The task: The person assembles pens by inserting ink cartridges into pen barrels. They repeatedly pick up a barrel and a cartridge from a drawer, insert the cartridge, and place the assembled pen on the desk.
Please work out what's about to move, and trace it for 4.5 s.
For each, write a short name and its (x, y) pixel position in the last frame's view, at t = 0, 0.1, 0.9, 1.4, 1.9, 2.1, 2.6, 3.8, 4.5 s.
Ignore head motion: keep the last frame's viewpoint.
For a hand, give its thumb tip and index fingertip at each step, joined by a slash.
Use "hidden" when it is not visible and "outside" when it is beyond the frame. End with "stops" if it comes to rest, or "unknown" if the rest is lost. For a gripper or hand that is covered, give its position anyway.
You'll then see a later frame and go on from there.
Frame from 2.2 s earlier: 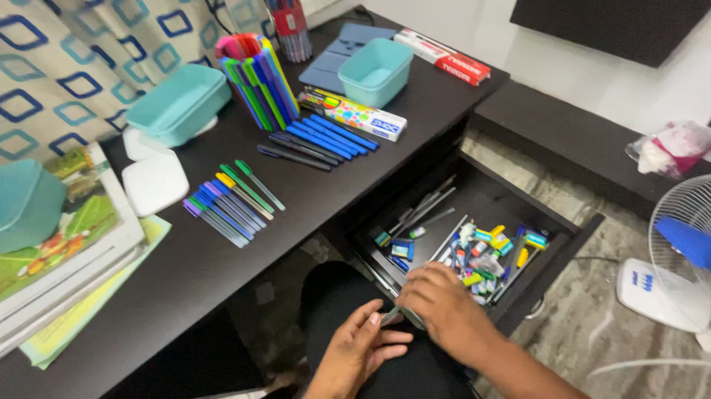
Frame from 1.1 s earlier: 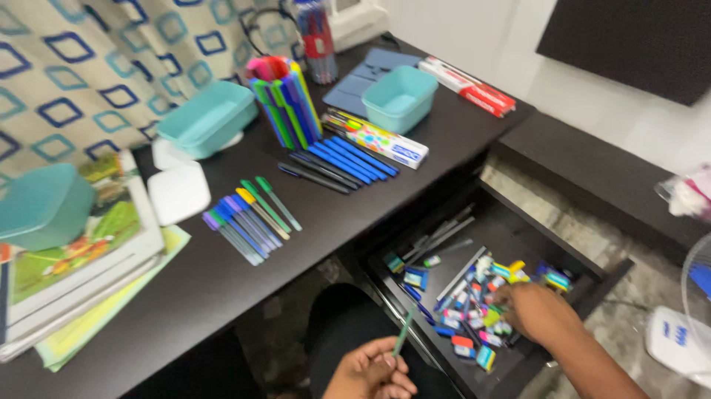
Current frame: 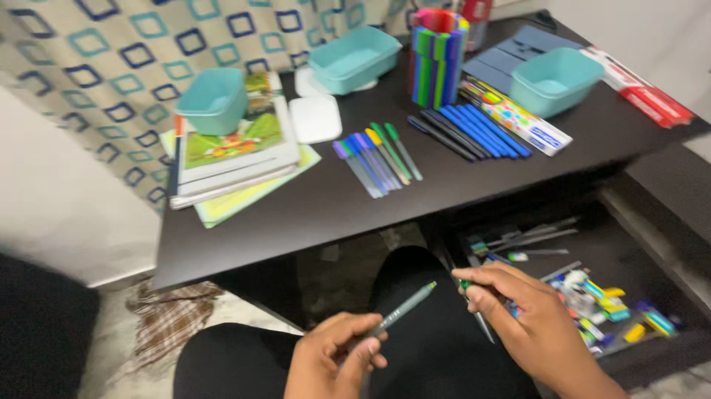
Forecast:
green pen barrel: (402, 309) (403, 324) (389, 331) (388, 341) (399, 297) (415, 218) (412, 151) stops
green pen cap: (464, 287) (454, 293) (440, 315) (429, 332) (422, 275) (423, 171) (403, 133) stops
left hand: (372, 342)/(378, 315) (367, 357)/(376, 330) (325, 361)/(343, 350) (345, 364)/(351, 362) (375, 321)/(377, 321) (378, 320)/(381, 321) (372, 326)/(376, 327) (346, 346)/(359, 336) (358, 356)/(378, 363)
right hand: (471, 298)/(457, 277) (455, 307)/(446, 284) (419, 341)/(420, 322) (416, 359)/(414, 338) (384, 306)/(387, 280) (407, 216)/(426, 192) (399, 159)/(411, 147) (582, 310)/(610, 289) (695, 308)/(676, 306)

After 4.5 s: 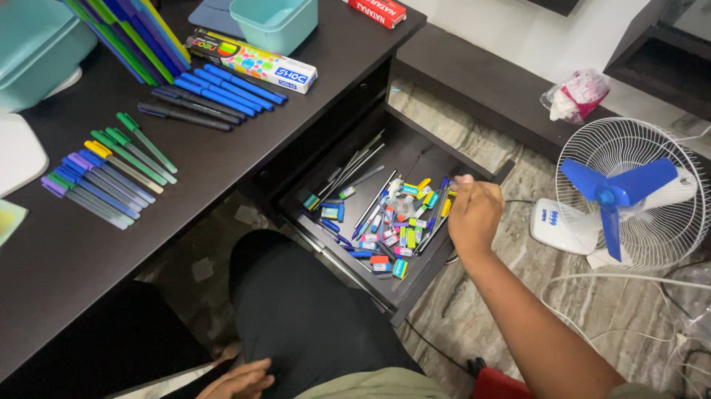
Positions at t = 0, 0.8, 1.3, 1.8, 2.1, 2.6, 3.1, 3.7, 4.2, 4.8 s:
yellow and grey pen barrel: hidden hidden hidden (402, 204) (398, 206) (381, 201) (283, 282) (157, 384) outside outside
yellow pen cap: (446, 207) hidden hidden (419, 198) (420, 199) (391, 203) (293, 270) (192, 323) (162, 359) (188, 359)
left hand: (234, 382)/(263, 370) (261, 378)/(264, 368) (251, 378)/(256, 367) (238, 380)/(253, 365) (237, 393)/(253, 374) outside/(236, 369) outside outside outside outside
right hand: (464, 179)/(456, 182) (421, 215)/(432, 201) (415, 239)/(414, 222) (425, 201)/(425, 184) (420, 205)/(424, 196) (394, 211)/(394, 200) (277, 281)/(287, 268) (158, 357)/(163, 331) (139, 390)/(125, 376) (167, 389)/(156, 385)

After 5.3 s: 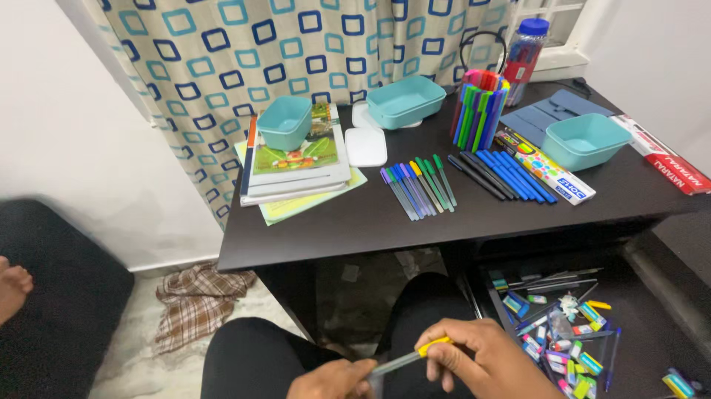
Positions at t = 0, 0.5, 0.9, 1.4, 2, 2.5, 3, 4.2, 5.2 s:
yellow and grey pen barrel: (397, 364) (403, 330) (379, 182) (395, 202) stops
yellow pen cap: (434, 346) (430, 293) (372, 165) (379, 181) stops
yellow pen cap: (599, 305) (599, 305) (599, 305) (599, 305) (599, 305) (599, 305) hidden hidden (636, 341)
left hand: (366, 381)/(370, 367) (395, 353)/(390, 336) (366, 348)/(348, 314) (384, 324)/(379, 307) (524, 324)/(532, 325) (495, 321)/(504, 320) (488, 322)/(497, 323) (490, 316)/(499, 319) (503, 342)/(513, 335)
right hand: (429, 351)/(420, 355) (407, 332)/(402, 326) (376, 194)/(389, 182) (465, 348)/(462, 328) (611, 359)/(637, 355) (590, 368)/(608, 371) (594, 293)/(593, 279) (606, 317)/(607, 306) (649, 346)/(646, 338)

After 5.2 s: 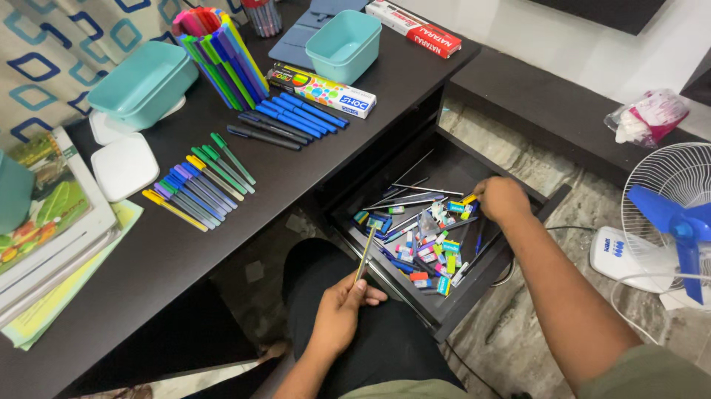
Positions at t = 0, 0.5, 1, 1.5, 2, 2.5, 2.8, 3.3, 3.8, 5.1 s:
yellow and grey pen barrel: (366, 253) (371, 256) (371, 256) (376, 264) (380, 264) (378, 267) (382, 267) (207, 239) (175, 235) (175, 235)
yellow pen cap: (470, 198) (458, 199) (445, 200) (418, 226) (415, 235) (398, 249) (400, 250) (206, 198) (151, 212) (151, 212)
left hand: (363, 281)/(373, 265) (359, 282)/(367, 263) (354, 281)/(368, 269) (362, 282)/(372, 271) (363, 283)/(371, 270) (362, 285)/(369, 271) (365, 285)/(377, 275) (182, 298)/(153, 284) (183, 260)/(112, 252) (321, 277)/(368, 262)
right hand: (478, 198)/(475, 192) (465, 211)/(460, 202) (455, 206)/(456, 199) (424, 229)/(415, 220) (422, 234)/(414, 231) (404, 243)/(399, 247) (405, 245)/(396, 244) (409, 237)/(411, 242) (398, 247)/(401, 247) (396, 255)/(391, 241)

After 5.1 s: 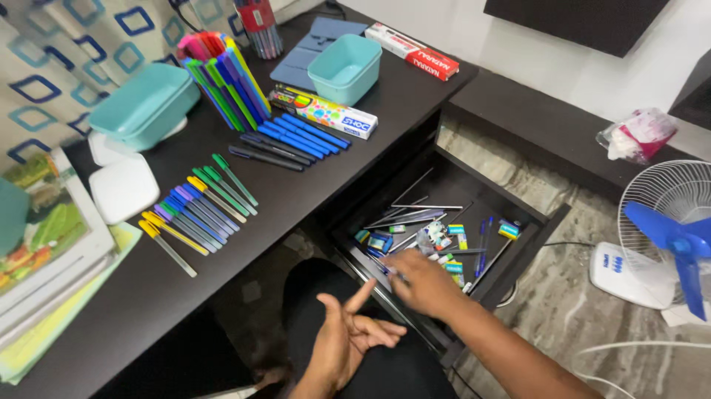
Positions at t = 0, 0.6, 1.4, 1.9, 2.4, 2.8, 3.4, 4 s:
purple pen barrel: (420, 215) (422, 202) (425, 186) (393, 297) (390, 282) stops
purple pen cap: hidden hidden hidden hidden hidden (429, 264) (427, 235) (414, 250)
left hand: (322, 294)/(369, 279) (360, 313)/(345, 282) (358, 300)/(346, 275) (372, 298)/(383, 287) (375, 303)/(386, 290) (376, 309)/(382, 289) (369, 308)/(377, 291) (370, 307)/(377, 291)
right hand: (397, 271)/(391, 257) (430, 222)/(425, 213) (432, 204)/(434, 189) (408, 290)/(404, 286) (432, 271)/(427, 264) (430, 275)/(425, 265) (424, 246)/(423, 238) (415, 253)/(414, 246)

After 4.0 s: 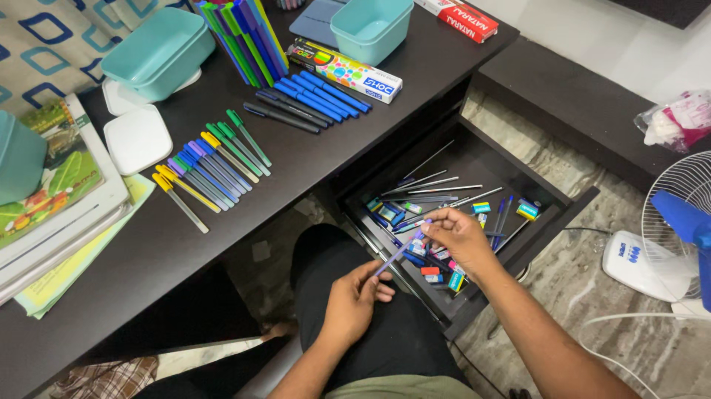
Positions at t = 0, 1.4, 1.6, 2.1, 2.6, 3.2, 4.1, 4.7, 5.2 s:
purple pen barrel: (394, 256) (393, 264) (379, 269) (174, 232) (159, 204) (160, 197) hidden hidden hidden
purple pen cap: (425, 225) (408, 246) (396, 244) (154, 208) (139, 185) hidden hidden hidden hidden
left hand: (376, 278)/(384, 263) (376, 287)/(388, 281) (370, 294)/(373, 288) (226, 255)/(202, 237) (197, 215)/(178, 204) (209, 209)/(185, 196) (217, 193)/(190, 178) (222, 187)/(197, 178) (225, 190)/(197, 181)
right hand: (426, 228)/(425, 222) (417, 243)/(414, 237) (422, 231)/(416, 231) (418, 219)/(418, 225) (413, 234)/(413, 236) (412, 241)/(413, 244) (435, 221)/(431, 223) (409, 253)/(420, 255) (412, 258)/(417, 254)

